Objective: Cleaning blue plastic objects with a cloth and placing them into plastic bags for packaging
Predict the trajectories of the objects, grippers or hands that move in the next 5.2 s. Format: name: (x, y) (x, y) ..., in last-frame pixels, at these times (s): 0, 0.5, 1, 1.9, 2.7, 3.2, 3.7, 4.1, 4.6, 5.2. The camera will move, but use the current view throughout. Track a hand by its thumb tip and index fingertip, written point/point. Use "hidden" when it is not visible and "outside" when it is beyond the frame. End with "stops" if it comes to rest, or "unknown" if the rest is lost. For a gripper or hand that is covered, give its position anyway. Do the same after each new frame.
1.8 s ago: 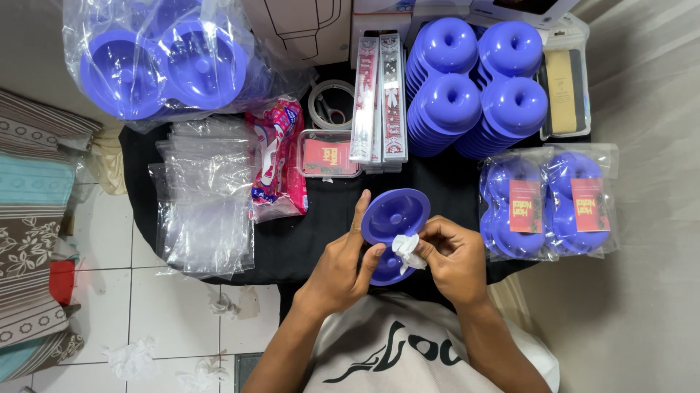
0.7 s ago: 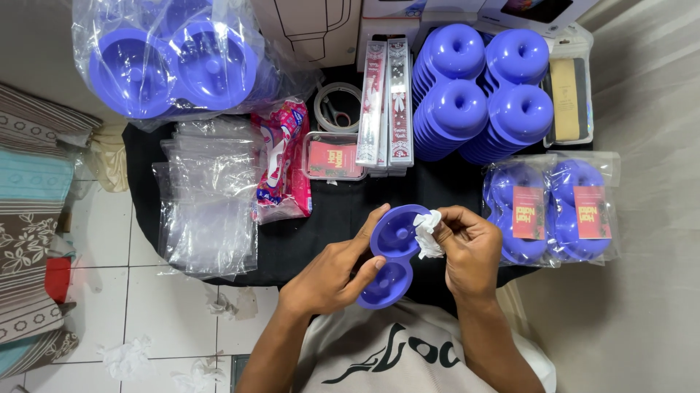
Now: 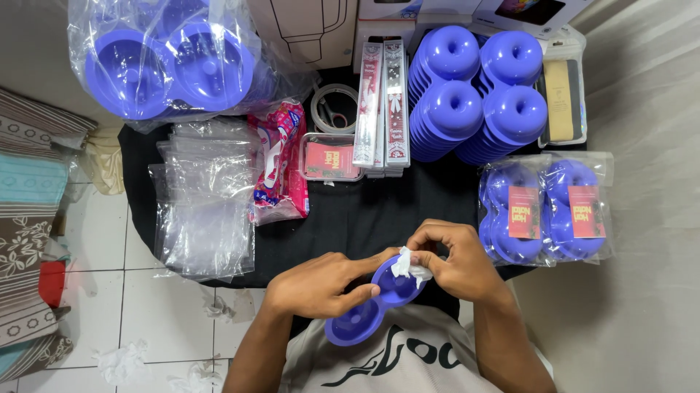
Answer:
blue plastic double donut mold: (377, 299) (380, 227) (378, 234) (393, 254) (374, 273) (383, 250) (367, 221) (363, 217) (372, 226) (386, 256)
crumpled white wipe: (409, 266) (434, 232) (425, 247) (410, 258) (409, 251) (432, 230) (419, 239) (416, 240) (424, 242) (403, 262)
left hand: (376, 287)/(407, 248) (345, 272)/(353, 210) (379, 257)/(382, 232) (386, 271)/(388, 230) (367, 285)/(371, 256) (340, 275)/(369, 211) (378, 234)/(366, 232) (368, 233)/(350, 212) (375, 240)/(368, 222) (381, 269)/(379, 254)
right hand: (404, 251)/(408, 256) (439, 213)/(437, 215) (425, 230)/(426, 233) (409, 241)/(413, 249) (407, 234)/(410, 239) (437, 211)/(435, 212) (425, 221)/(425, 222) (422, 222)/(421, 223) (428, 222)/(429, 225) (400, 247)/(404, 250)

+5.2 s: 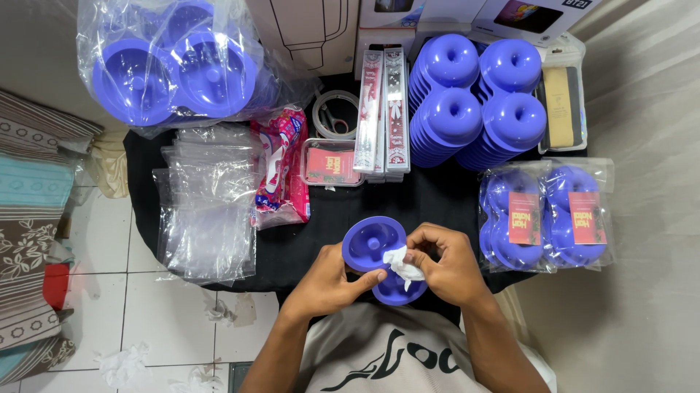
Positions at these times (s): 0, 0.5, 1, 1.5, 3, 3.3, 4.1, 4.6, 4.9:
blue plastic double donut mold: (385, 260) (390, 275) (391, 230) (381, 246) (395, 215) (395, 219) (387, 249) (382, 238) (380, 256)
crumpled white wipe: (402, 265) (405, 252) (439, 223) (429, 235) (416, 237) (418, 241) (415, 231) (421, 224) (421, 234)
left hand: (380, 273)/(378, 258) (385, 285)/(385, 270) (371, 240)/(359, 204) (359, 229)/(370, 237) (381, 232)/(377, 223) (386, 238)/(383, 228) (371, 266)/(368, 267) (366, 241)/(363, 207) (350, 261)/(378, 224)
right hand: (400, 250)/(403, 253) (403, 235)/(404, 241) (447, 205)/(447, 207) (435, 216)/(434, 218) (416, 226)/(419, 224) (419, 229)/(420, 229) (416, 218)/(417, 217) (426, 212)/(429, 208) (419, 221)/(422, 221)

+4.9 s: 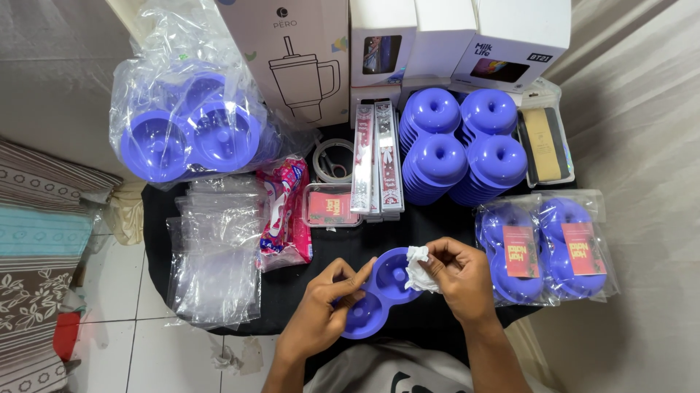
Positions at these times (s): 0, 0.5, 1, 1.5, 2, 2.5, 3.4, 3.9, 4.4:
blue plastic double donut mold: (381, 293) (374, 248) (369, 260) (387, 286) (394, 286) (394, 287) (376, 278) stops
crumpled white wipe: (420, 270) (425, 258) (416, 276) (401, 281) (415, 259) (403, 245) (381, 265) (372, 295) (376, 292)
left hand: (352, 299)/(377, 262) (346, 258)/(311, 214) (370, 276)/(348, 241) (382, 300)/(373, 257) (388, 298)/(393, 263) (386, 288)/(384, 235) (380, 294)/(363, 240) (385, 304)/(360, 254) (356, 286)/(368, 241)
right hand: (417, 257)/(421, 256) (429, 244)/(431, 241) (414, 261)/(417, 262) (397, 271)/(399, 275) (420, 240)/(418, 246) (417, 250)/(410, 251) (387, 297)/(376, 269) (379, 308)/(375, 283) (382, 282)/(374, 283)

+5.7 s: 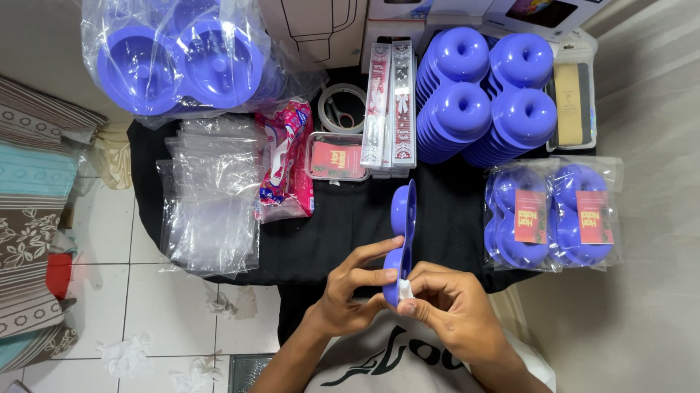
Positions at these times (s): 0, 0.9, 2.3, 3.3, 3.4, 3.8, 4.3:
blue plastic double donut mold: (401, 245) (375, 209) (402, 228) (392, 239) (394, 241) (400, 245) (413, 258)
crumpled white wipe: (405, 289) (390, 232) (402, 225) (475, 223) (466, 231) (422, 225) hidden
left hand: (397, 298)/(393, 277) (391, 295)/(364, 244) (400, 302)/(387, 244) (329, 262)/(360, 220) (333, 274)/(360, 227) (375, 312)/(386, 270) (397, 323)/(413, 284)
right hand: (395, 304)/(388, 301) (397, 250)/(390, 237) (407, 244)/(406, 236) (480, 238)/(484, 216) (471, 232)/(481, 224) (424, 233)/(428, 225) (438, 219)/(432, 213)

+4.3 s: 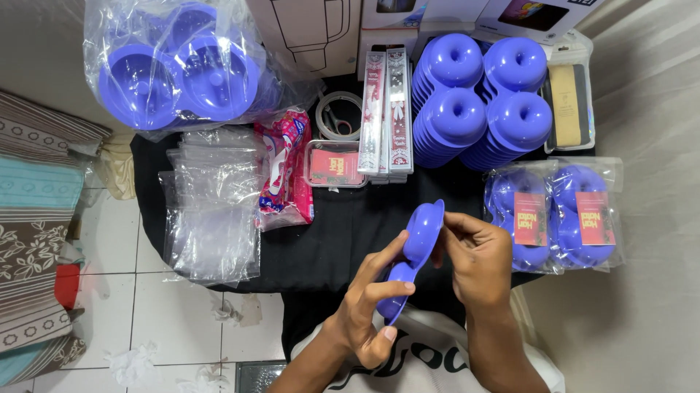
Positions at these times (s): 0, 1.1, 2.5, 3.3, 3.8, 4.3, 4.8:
blue plastic double donut mold: (410, 262) (380, 263) (370, 267) (379, 256) (380, 259) (376, 254) (379, 253)
crumpled white wipe: hidden (445, 239) (400, 235) (438, 220) (406, 230) (416, 223) (411, 218)
left hand: (394, 327)/(409, 288) (315, 268)/(357, 248) (318, 280)/(359, 253) (319, 288)/(355, 249) (324, 292)/(359, 250) (323, 289)/(358, 248) (329, 283)/(362, 245)
right hand: (435, 222)/(429, 216) (466, 229)/(448, 232) (412, 229)/(409, 230) (446, 221)/(446, 212) (427, 244)/(424, 227) (435, 224)/(431, 217) (412, 230)/(414, 217)

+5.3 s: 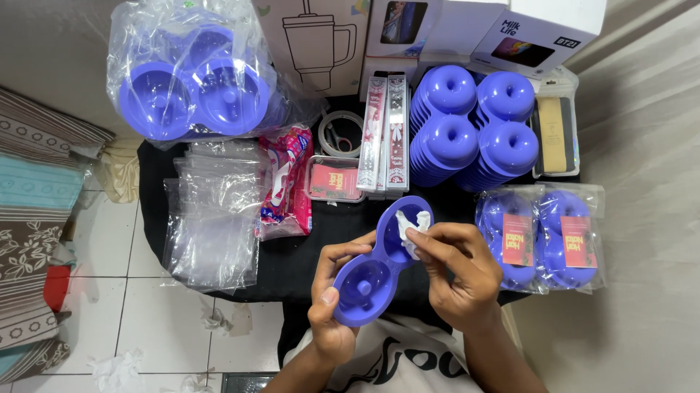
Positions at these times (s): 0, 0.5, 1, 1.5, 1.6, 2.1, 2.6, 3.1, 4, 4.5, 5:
crumpled white wipe: (412, 230) (402, 233) (405, 239) (414, 238) (415, 238) (412, 236) (414, 243) (405, 255) (408, 243) stops
left hand: (334, 290)/(367, 252) (339, 290)/(369, 249) (340, 295)/(371, 255) (348, 291)/(377, 252) (349, 292)/(380, 253) (348, 291)/(380, 252) (351, 289)/(381, 253) (331, 262)/(371, 249) (332, 279)/(370, 250) (338, 283)/(376, 253) (349, 283)/(381, 255)
right hand: (423, 241)/(415, 233) (407, 244)/(414, 232) (415, 243)/(414, 239) (418, 245)/(420, 239) (422, 244)/(423, 240) (419, 239)/(418, 240) (425, 236)/(408, 225) (429, 260)/(410, 271) (416, 261)/(422, 247) (434, 246)/(421, 239) (411, 240)/(414, 232)

